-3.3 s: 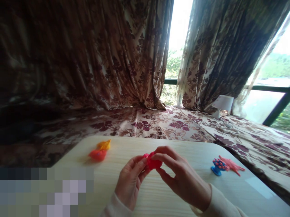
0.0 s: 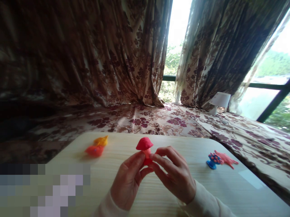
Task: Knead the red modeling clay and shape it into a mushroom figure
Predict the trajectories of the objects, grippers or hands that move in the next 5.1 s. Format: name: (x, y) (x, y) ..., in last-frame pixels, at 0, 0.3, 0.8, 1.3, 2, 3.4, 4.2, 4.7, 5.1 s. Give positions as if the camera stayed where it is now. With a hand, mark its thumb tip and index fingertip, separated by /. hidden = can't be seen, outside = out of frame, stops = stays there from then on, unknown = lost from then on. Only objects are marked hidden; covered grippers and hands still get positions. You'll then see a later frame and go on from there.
red clay mushroom: (146, 151) (147, 151) (147, 150) (146, 151) (152, 148) (160, 152) (161, 155) stops
left hand: (146, 155)/(148, 151) (147, 156)/(148, 151) (145, 155)/(147, 151) (147, 156)/(147, 148) (151, 153)/(151, 147) (160, 157)/(162, 154) (160, 159)/(164, 157) stops
right hand: (155, 163)/(147, 156) (155, 163)/(146, 158) (155, 163)/(147, 156) (154, 163)/(147, 157) (157, 161)/(152, 155) (167, 165)/(160, 160) (169, 166)/(163, 160) (168, 166)/(162, 160) (168, 167)/(164, 166)

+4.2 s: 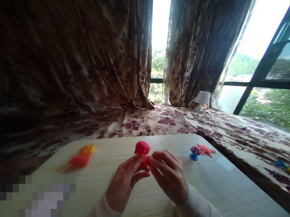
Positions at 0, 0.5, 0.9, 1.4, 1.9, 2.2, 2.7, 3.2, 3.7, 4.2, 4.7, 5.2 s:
red clay mushroom: (143, 154) (143, 154) (145, 156) (143, 154) (144, 152) (144, 154) (143, 152) (140, 154) (145, 160) (147, 162) (148, 163) (147, 166)
left hand: (142, 157)/(147, 155) (143, 157)/(146, 154) (143, 158)/(147, 155) (143, 158)/(145, 154) (142, 158)/(145, 153) (143, 158)/(144, 153) (141, 159)/(143, 152) (144, 160)/(143, 154) (149, 165)/(148, 162) (148, 163)/(150, 167) (149, 165)/(151, 170) (150, 165)/(152, 173)
right hand: (151, 163)/(144, 158) (151, 163)/(144, 159) (150, 165)/(146, 164) (150, 164)/(146, 161) (151, 164)/(145, 160) (150, 164)/(144, 162) (151, 163)/(142, 157) (154, 160)/(148, 154) (152, 164)/(148, 150) (154, 160)/(148, 153) (155, 160)/(145, 154) (153, 162)/(145, 157)

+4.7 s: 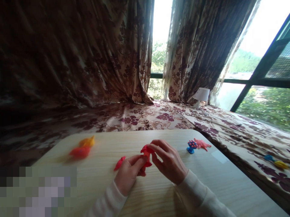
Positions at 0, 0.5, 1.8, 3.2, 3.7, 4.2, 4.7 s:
left hand: (148, 157)/(150, 162) (149, 157)/(151, 164) (149, 157)/(150, 164) (146, 153)/(146, 150) (146, 155)/(150, 157) (149, 158)/(152, 165) (146, 154)/(152, 158)

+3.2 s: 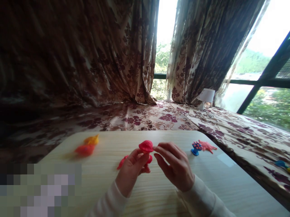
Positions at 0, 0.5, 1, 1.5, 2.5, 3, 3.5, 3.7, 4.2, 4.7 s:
red clay mushroom: (147, 151) (150, 154) (152, 158) (151, 156) (148, 158) (152, 156) (149, 158) (150, 158) (152, 154) (154, 147)
left hand: (150, 153)/(150, 149) (150, 154)/(154, 157) (153, 157)/(156, 165) (150, 153)/(156, 158) (148, 154)/(155, 160) (155, 162)/(155, 152) (156, 164)/(155, 153) (157, 164)/(156, 154) (153, 166)/(149, 150) (147, 153)/(145, 150)
right hand: (158, 156)/(151, 150) (159, 154)/(152, 150) (158, 154)/(149, 148) (158, 150)/(152, 144) (156, 153)/(150, 145) (157, 151)/(152, 149) (155, 151)/(151, 152) (154, 151)/(152, 153) (156, 151)/(155, 146) (160, 146)/(158, 141)

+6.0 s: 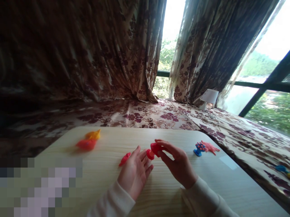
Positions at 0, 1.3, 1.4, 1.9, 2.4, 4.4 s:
left hand: (142, 146)/(151, 148) (153, 153)/(152, 149) (153, 153)/(152, 149) (153, 152)/(151, 151) (150, 149)/(154, 151) unknown
right hand: (159, 152)/(154, 144) (156, 152)/(151, 151) (157, 152)/(152, 151) (156, 155)/(152, 148) (157, 157)/(153, 156) (168, 150)/(165, 140)

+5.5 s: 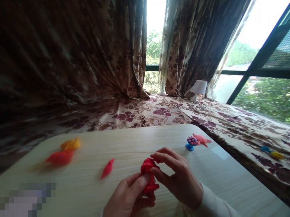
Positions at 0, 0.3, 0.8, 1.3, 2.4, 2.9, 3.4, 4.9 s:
red clay mushroom: (150, 175) (150, 175) (148, 175) (150, 177) (146, 159) (143, 166) (141, 168) (146, 162)
left hand: (150, 172)/(154, 179) (151, 173)/(154, 186) (150, 172)/(152, 182) (153, 174)/(155, 184) (141, 167)/(136, 171) (135, 165)/(137, 165) (136, 165)/(139, 162) (138, 166)/(138, 160)
right hand: (152, 168)/(148, 160) (153, 166)/(148, 164) (153, 166)/(148, 164) (155, 163)/(152, 166) (148, 173)/(148, 165) (146, 178)/(145, 172) (145, 181)/(144, 175) (147, 168)/(149, 165)

